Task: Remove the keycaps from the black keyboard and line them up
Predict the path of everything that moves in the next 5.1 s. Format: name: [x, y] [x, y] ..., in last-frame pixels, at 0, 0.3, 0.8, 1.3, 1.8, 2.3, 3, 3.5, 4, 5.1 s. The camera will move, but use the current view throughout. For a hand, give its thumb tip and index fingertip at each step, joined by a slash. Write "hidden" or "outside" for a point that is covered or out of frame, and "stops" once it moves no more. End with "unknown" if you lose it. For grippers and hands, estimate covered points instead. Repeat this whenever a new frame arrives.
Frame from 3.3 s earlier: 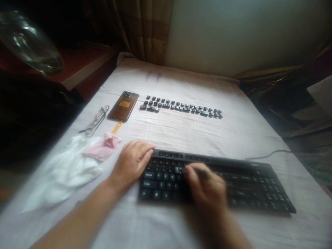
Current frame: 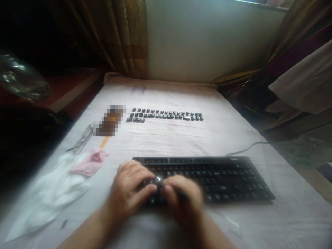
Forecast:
black-handled wire keycap puller: [181, 195] [179, 200] [175, 186] [178, 180] hidden hidden hidden hidden hidden [184, 175]
black keycap: [155, 181] [155, 181] [153, 176] [149, 171] [153, 178] [153, 175] [149, 120] stops
left hand: [154, 185]/[153, 181] [153, 183]/[154, 182] [150, 178]/[153, 177] [144, 171]/[149, 168] [148, 180]/[153, 178] [144, 178]/[151, 177] [129, 156]/[136, 157] [129, 156]/[136, 158] [129, 156]/[136, 158] [133, 156]/[137, 158]
right hand: [168, 186]/[163, 190] [165, 189]/[160, 189] [176, 173]/[164, 165] [179, 169]/[168, 168] [162, 180]/[153, 174] [162, 179]/[156, 175] [149, 122]/[148, 120] [147, 122]/[146, 120] [151, 122]/[149, 118] [186, 169]/[185, 173]

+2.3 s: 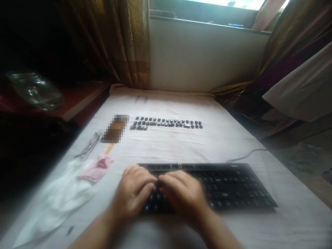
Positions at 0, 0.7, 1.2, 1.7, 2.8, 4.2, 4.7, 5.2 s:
black keycap: [157, 180] [152, 128] stops
left hand: [149, 183]/[155, 182] [134, 162]/[140, 163] [134, 161]/[140, 164] [134, 162]/[140, 164] [137, 162]/[140, 164] [138, 162]/[141, 164] [138, 163]/[141, 164] [144, 168]/[148, 163]
right hand: [165, 183]/[160, 179] [152, 130]/[151, 127] [149, 130]/[149, 127] [153, 130]/[151, 126] [188, 175]/[187, 179] [178, 178]/[183, 177] [175, 182]/[176, 182] [176, 179]/[179, 179]

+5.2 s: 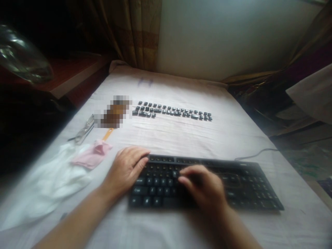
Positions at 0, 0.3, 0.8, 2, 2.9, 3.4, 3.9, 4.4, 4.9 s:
black-handled wire keycap puller: [195, 178] [195, 179] [204, 170] [195, 189] hidden hidden hidden hidden hidden
black keycap: [175, 174] [175, 174] [183, 177] [159, 177] [152, 175] [151, 174] [165, 123] [159, 116] [158, 116]
left hand: [146, 160]/[150, 154] [145, 159]/[149, 154] [146, 162]/[150, 155] [156, 181]/[158, 173] [152, 177]/[155, 166] [150, 175]/[154, 163] [136, 157]/[137, 146] [134, 154]/[134, 143] [135, 154]/[136, 144]
right hand: [182, 175]/[185, 175] [185, 175]/[188, 174] [190, 170]/[193, 174] [195, 175]/[182, 169] [154, 181]/[155, 182] [155, 178]/[151, 174] [165, 125]/[166, 127] [158, 118]/[161, 118] [159, 118]/[161, 118]

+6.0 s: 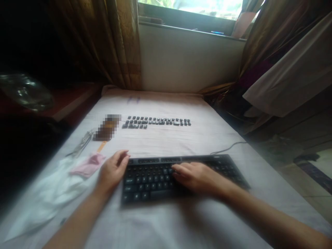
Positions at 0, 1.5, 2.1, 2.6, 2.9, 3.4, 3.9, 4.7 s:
black-handled wire keycap puller: [182, 178] [182, 165] [181, 169] [183, 170] [183, 170] [189, 166] [186, 161] [188, 155]
black keycap: hidden [167, 171] [167, 171] [167, 171] [167, 171] [167, 171] [167, 171] [169, 229]
left hand: [128, 157]/[128, 152] [129, 159]/[129, 153] [129, 159]/[130, 153] [134, 161]/[136, 159] [134, 161]/[136, 159] [133, 161]/[135, 159] [133, 161]/[134, 157] outside/[177, 234]
right hand: [177, 176]/[175, 175] [173, 165]/[171, 167] [171, 167]/[170, 171] [172, 165]/[171, 172] [172, 166]/[171, 172] [175, 162]/[174, 167] [175, 161]/[173, 161] [180, 157]/[175, 158]

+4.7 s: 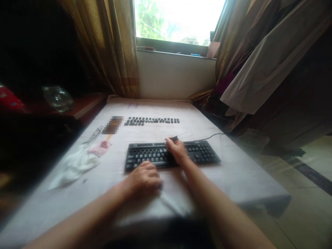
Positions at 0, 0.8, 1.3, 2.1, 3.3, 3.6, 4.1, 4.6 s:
black-handled wire keycap puller: [174, 139] [176, 149] hidden hidden [171, 157] [171, 157] [171, 157] [181, 149]
black keycap: [159, 188] [152, 147] [152, 141] [150, 126] [146, 124] stops
left hand: [163, 193]/[164, 185] [151, 148]/[152, 145] [151, 142]/[150, 140] [131, 133]/[132, 132] stops
right hand: [166, 137]/[164, 142] [177, 143]/[171, 142] [154, 140]/[149, 139] [150, 126]/[149, 126] [155, 126]/[153, 127] [170, 137]/[166, 138] [180, 144]/[176, 147] [180, 138]/[177, 141]

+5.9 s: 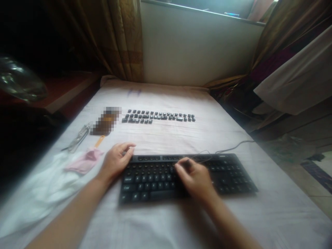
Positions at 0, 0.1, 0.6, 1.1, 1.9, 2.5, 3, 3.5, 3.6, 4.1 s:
black-handled wire keycap puller: [187, 165] [186, 165] [193, 162] [191, 168] [183, 173] [188, 172] [189, 171] [187, 171] stops
black keycap: hidden hidden [174, 169] [174, 169] [166, 174] [161, 170] [161, 167] [161, 169] [161, 168] [163, 141]
left hand: [133, 149]/[135, 147] [133, 149]/[135, 147] [134, 149]/[136, 148] [139, 155]/[140, 153] [162, 178]/[162, 173] [158, 172]/[159, 168] [158, 171]/[158, 167] [158, 172]/[159, 167] [157, 172]/[159, 167] [132, 151]/[133, 146]
right hand: [177, 164]/[177, 169] [177, 164]/[176, 169] [182, 160]/[181, 170] [180, 164]/[178, 171] [175, 168]/[171, 174] [187, 161]/[180, 156] [191, 162]/[180, 159] [166, 171]/[161, 167] [164, 170]/[161, 167] [166, 144]/[164, 142]

